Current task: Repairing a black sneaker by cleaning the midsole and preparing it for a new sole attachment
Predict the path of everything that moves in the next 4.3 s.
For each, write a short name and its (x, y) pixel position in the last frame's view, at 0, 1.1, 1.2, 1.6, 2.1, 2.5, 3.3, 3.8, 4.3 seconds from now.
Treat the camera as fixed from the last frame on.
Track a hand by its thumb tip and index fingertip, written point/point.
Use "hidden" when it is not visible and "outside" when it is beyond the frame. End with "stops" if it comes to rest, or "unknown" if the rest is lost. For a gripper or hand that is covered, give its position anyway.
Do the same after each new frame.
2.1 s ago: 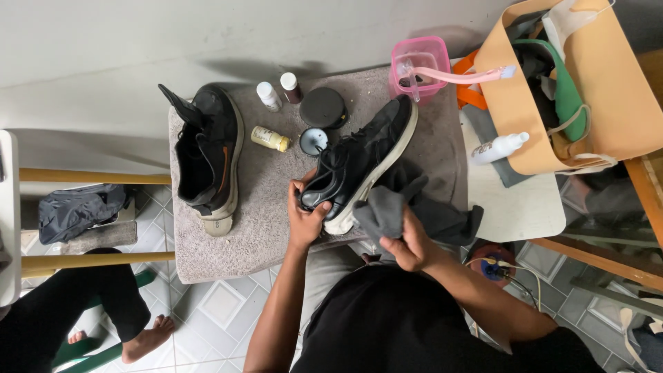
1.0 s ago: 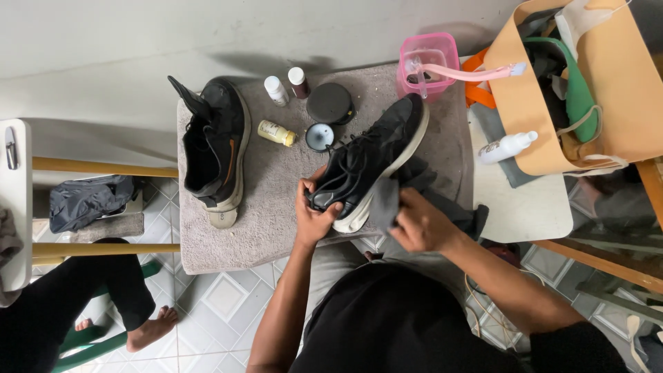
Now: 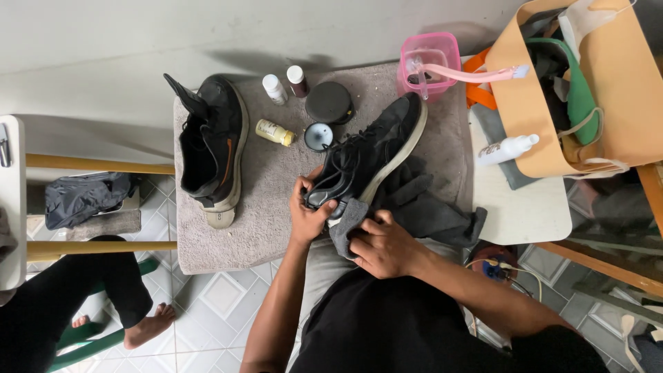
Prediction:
dark gray cloth: (409, 207) (404, 202) (415, 195) (410, 212) (424, 173) (409, 177) (405, 183) (420, 207) (410, 218)
left hand: (335, 200)/(310, 194) (333, 198)/(310, 196) (331, 197)/(310, 196) (334, 197)/(311, 194) (332, 198)/(312, 199) (332, 197)/(314, 197) (332, 200)/(313, 196) (312, 199)/(315, 198) (311, 200)/(314, 200)
right hand: (350, 258)/(356, 251) (398, 210)/(407, 206) (435, 185)/(441, 183) (361, 253)/(371, 244) (409, 177)/(419, 170) (396, 192)/(400, 186) (391, 202)/(396, 200) (377, 229)/(380, 224) (363, 241)/(369, 234)

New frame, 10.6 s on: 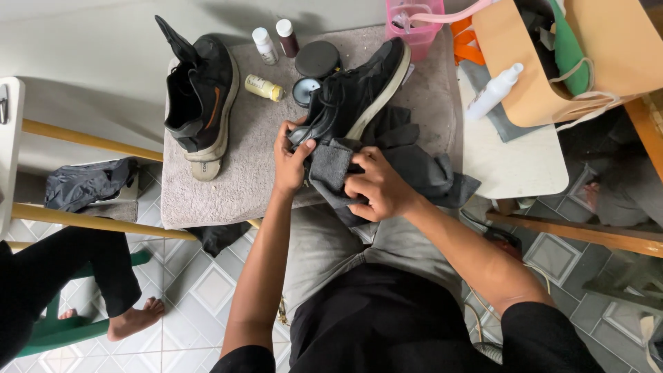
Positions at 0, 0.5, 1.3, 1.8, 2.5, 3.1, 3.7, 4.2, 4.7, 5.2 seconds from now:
black sneaker with white sole: (352, 98) (355, 96) (373, 110) (367, 114) (383, 126) (373, 91) (349, 91) (358, 76) (308, 52) (302, 52)
dark gray cloth: (394, 166) (392, 157) (436, 137) (478, 133) (418, 154) (441, 101) (427, 95) (438, 84) (395, 131) (394, 127)
left hand: (312, 140)/(298, 138) (316, 141)/(301, 137) (356, 140)/(333, 144) (354, 101)/(334, 122) (386, 75)/(365, 108) (371, 102)/(343, 95) (354, 103)/(333, 92) (378, 101)/(351, 118) (317, 55)/(315, 58) (305, 49)/(302, 49)
right hand: (344, 203)/(359, 197) (347, 199)/(361, 193) (484, 93)/(459, 92) (524, 165)/(558, 123) (428, 134)/(434, 141) (397, 135)/(407, 124) (406, 109)/(435, 64) (464, 31)/(468, 17) (357, 138)/(366, 145) (352, 133)/(362, 146)

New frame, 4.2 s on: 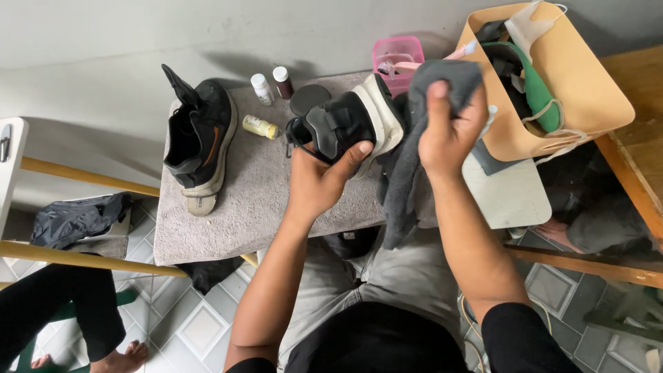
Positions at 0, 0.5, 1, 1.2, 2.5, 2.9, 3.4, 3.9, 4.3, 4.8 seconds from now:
black sneaker with white sole: (347, 122) (301, 102) (295, 102) (295, 97) (297, 89) (291, 104) (264, 181) (281, 205) (278, 209) (295, 213)
dark gray cloth: (420, 130) (384, 169) (383, 166) (382, 162) (388, 173) (382, 178) (381, 198) (366, 189) (347, 187) (365, 219)
left hand: (365, 144)/(341, 160) (309, 104)/(308, 106) (298, 99)/(295, 99) (299, 95)/(295, 94) (282, 71)/(284, 74) (271, 107)/(288, 130) (238, 186)/(261, 185) (264, 226)/(277, 220) (275, 233)/(280, 226) (297, 250)/(293, 239)
right hand: (439, 86)/(442, 74) (348, 176)/(357, 183) (343, 172)/(353, 183) (349, 168)/(357, 181) (350, 144)/(339, 152) (369, 165)/(354, 171) (343, 222)/(341, 204) (356, 200)/(355, 211) (328, 204)/(317, 196) (350, 226)/(351, 231)

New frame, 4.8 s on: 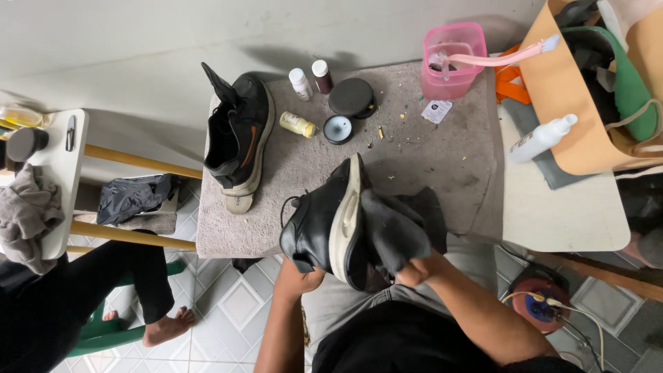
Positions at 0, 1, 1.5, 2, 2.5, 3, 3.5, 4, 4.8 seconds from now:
black sneaker with white sole: (329, 226) (341, 241) (334, 234) (337, 234) (337, 233) (332, 231) (349, 228) (394, 174) (389, 182)
dark gray cloth: (402, 226) (414, 195) (448, 210) (401, 216) (400, 220) (399, 216) (530, 199) (538, 208) (543, 215)
left hand: (330, 264)/(326, 252) (324, 284)/(302, 276) (309, 261)/(293, 256) (303, 256)/(288, 252) (304, 256)/(289, 252) (290, 253)/(279, 250) (333, 262)/(315, 261) (396, 251)/(391, 233) (109, 156)/(83, 150)
right hand: (385, 232)/(387, 237) (422, 187)/(425, 180) (492, 189)/(492, 179) (387, 223)/(393, 223) (385, 234)/(392, 233) (381, 226)/(381, 227) (596, 157)/(598, 142) unknown

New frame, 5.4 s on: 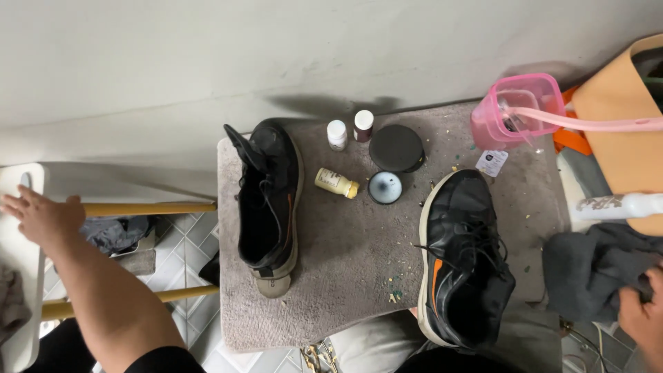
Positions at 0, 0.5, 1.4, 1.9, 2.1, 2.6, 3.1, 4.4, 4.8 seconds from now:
black sneaker with white sole: (466, 259) (466, 259) (466, 259) (466, 259) (466, 259) (466, 259) (466, 259) (475, 327) (498, 351)
black thread snips: hidden hidden (406, 346) outside outside outside outside outside outside
small translucent snips cap: (26, 179) (125, 217) (421, 331) outside outside outside (404, 274) (408, 279) (408, 279)
left hand: (72, 196)/(14, 188) (50, 221)/(39, 211) (404, 348)/(392, 343) outside outside outside (428, 292)/(394, 272) (436, 358)/(436, 349) outside
right hand: (632, 285)/(635, 276) (623, 287)/(628, 263) outside/(576, 355) outside outside outside outside outside outside

